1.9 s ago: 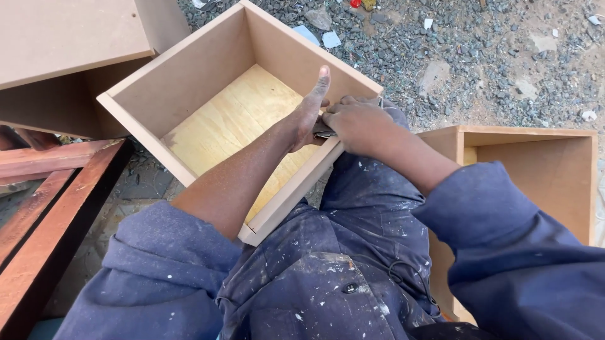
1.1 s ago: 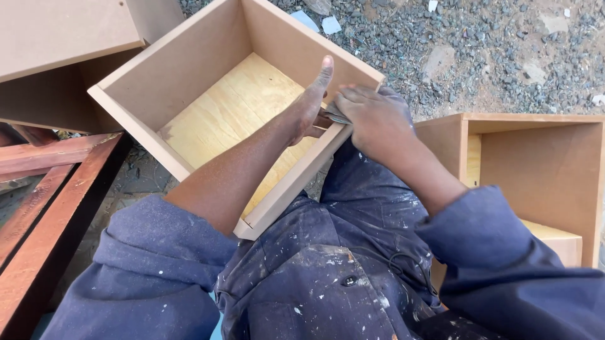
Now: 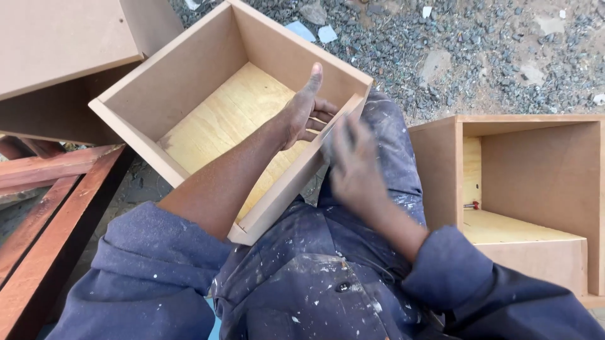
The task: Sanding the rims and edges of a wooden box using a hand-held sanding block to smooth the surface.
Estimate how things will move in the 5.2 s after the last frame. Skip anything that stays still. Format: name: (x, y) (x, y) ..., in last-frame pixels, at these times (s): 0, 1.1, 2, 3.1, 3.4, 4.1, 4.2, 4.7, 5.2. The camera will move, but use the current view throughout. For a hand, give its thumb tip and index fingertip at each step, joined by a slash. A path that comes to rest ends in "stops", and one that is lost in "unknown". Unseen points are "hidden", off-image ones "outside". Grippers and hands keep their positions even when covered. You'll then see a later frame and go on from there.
folded sandpaper pad: (335, 144) (348, 118) (339, 129) (353, 114) (343, 126) (356, 117) (349, 124) (352, 124) (334, 143)
left hand: (313, 65)/(340, 110) (339, 144)/(359, 116) (329, 78)/(351, 102) (331, 78)/(355, 104) (330, 80)/(352, 104) (331, 78)/(355, 105) (331, 78)/(356, 103) (328, 78)/(352, 102) (327, 72)/(357, 100)
right hand: (340, 164)/(334, 122) (351, 135)/(344, 103) (348, 149)/(341, 127) (363, 133)/(356, 103) (354, 146)/(344, 116) (370, 132)/(357, 106) (369, 137)/(357, 112) (377, 133)/(357, 116) (356, 157)/(334, 130)

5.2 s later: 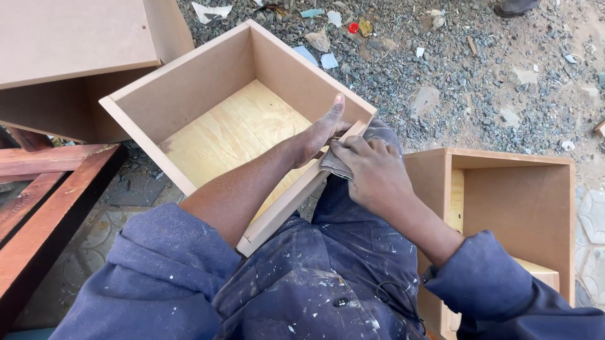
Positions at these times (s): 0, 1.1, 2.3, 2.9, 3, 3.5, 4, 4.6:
folded sandpaper pad: (337, 162) (352, 137) (355, 139) (356, 138) (350, 144) (354, 141) (355, 144) (350, 145)
left hand: (338, 95)/(360, 124) (339, 94)/(357, 125) (343, 91)/(344, 109) stops
right hand: (356, 178)/(338, 150) (373, 151)/(357, 125) (380, 148)/(363, 131) (380, 148)/(362, 130) (376, 153)/(360, 133) (377, 151)/(361, 132) (375, 160)/(360, 131) (374, 159)/(358, 135)

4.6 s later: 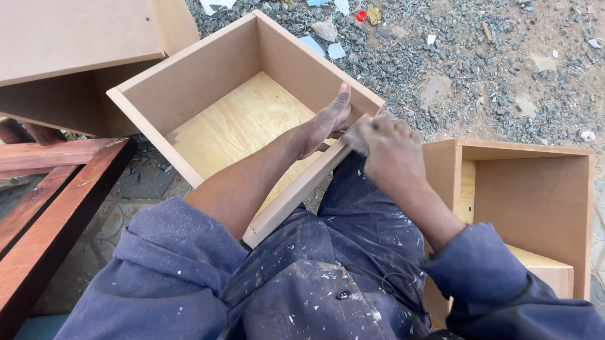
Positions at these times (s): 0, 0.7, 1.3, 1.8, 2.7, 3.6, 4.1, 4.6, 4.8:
folded sandpaper pad: (355, 137) (345, 155) (356, 136) (336, 164) (356, 144) (317, 172) (328, 139) (315, 156) (336, 140)
left hand: (346, 82)/(348, 104) (345, 80)/(348, 103) (341, 81)/(345, 103) (338, 80)/(345, 104) (340, 78)/(360, 111) (326, 69)/(344, 100) (327, 65)/(343, 91) stops
right hand: (380, 151)/(364, 126) (368, 165)/(349, 140) (379, 144)/(365, 122) (363, 171)/(338, 150) (376, 154)/(361, 128) (340, 185)/(321, 158) (350, 140)/(342, 135) (331, 154)/(330, 156) (347, 141)/(346, 143)

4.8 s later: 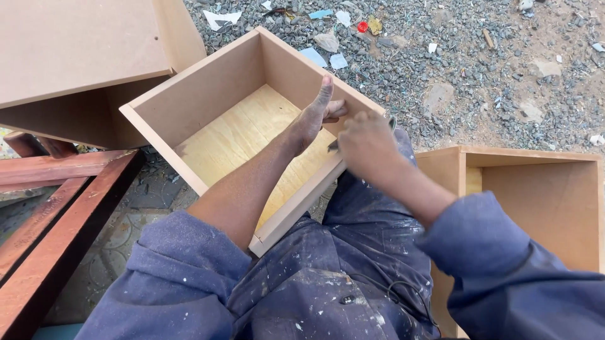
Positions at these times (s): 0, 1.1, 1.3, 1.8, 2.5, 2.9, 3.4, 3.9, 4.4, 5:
folded sandpaper pad: (337, 144) (340, 146) (304, 187) (323, 177) (357, 145) (361, 134) (349, 140) (349, 142) (343, 154) (315, 194)
left hand: (328, 76)/(343, 100) (328, 71)/(340, 95) (324, 70)/(337, 95) (326, 77)/(340, 95) (348, 131)/(363, 119) (349, 132)/(363, 119) (349, 124)/(359, 117) (327, 78)/(348, 111) (331, 85)/(349, 114) (330, 96)/(339, 119)
right hand: (347, 145)/(347, 147) (367, 163)/(343, 137) (334, 196)/(309, 170) (346, 188)/(326, 155) (358, 171)/(363, 131) (354, 170)/(360, 129) (343, 168)/(355, 121) (348, 167)/(357, 123) (346, 179)/(348, 137) (326, 215)/(313, 173)

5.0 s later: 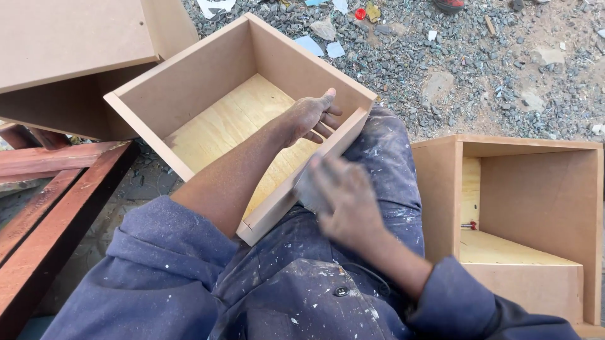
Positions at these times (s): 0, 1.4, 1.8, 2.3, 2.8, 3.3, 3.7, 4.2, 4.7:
folded sandpaper pad: (312, 188) (396, 125) (392, 137) (326, 164) (360, 133) (362, 150) (368, 138) (350, 153) (363, 127)
shallow wooden drawer box with plywood bottom: (242, 126) (242, 123) (240, 126) (247, 127) (252, 128) (261, 127) (267, 127) (263, 126) (252, 126)
left hand: (327, 87)/(337, 111) (357, 126)/(357, 125) (353, 119)/(350, 126) (336, 81)/(342, 103) (354, 119)/(345, 130) (356, 124)/(365, 121) (350, 125)/(361, 124) (351, 100)/(353, 122) (351, 99)/(349, 122)
right hand: (323, 209)/(309, 166) (381, 136)/(385, 125) (414, 135)/(393, 116) (307, 188)/(322, 145) (352, 136)/(360, 115) (369, 120)/(377, 119) (356, 120)/(396, 103) (329, 145)/(365, 118) (349, 126)/(381, 97)

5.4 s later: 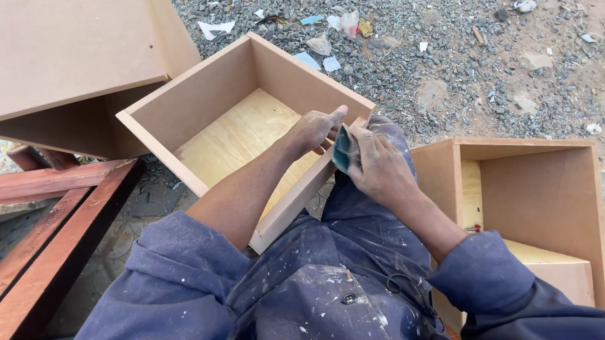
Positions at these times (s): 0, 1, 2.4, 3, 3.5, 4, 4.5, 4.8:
folded sandpaper pad: (344, 149) (329, 170) (311, 208) (356, 138) (334, 164) (359, 137) (346, 142) (347, 141)
left hand: (344, 106)/(343, 132) (337, 97)/(341, 130) (330, 91)/(337, 127) (330, 91)/(337, 123) (332, 91)/(337, 119) (329, 93)/(337, 118) (330, 89)/(337, 116) (328, 87)/(335, 116)
right hand: (355, 164)/(352, 130) (350, 177)/(330, 153) (325, 224)/(306, 186) (377, 154)/(358, 126) (355, 182)/(335, 151) (379, 153)/(354, 123) (357, 162)/(344, 137) (361, 162)/(346, 135)

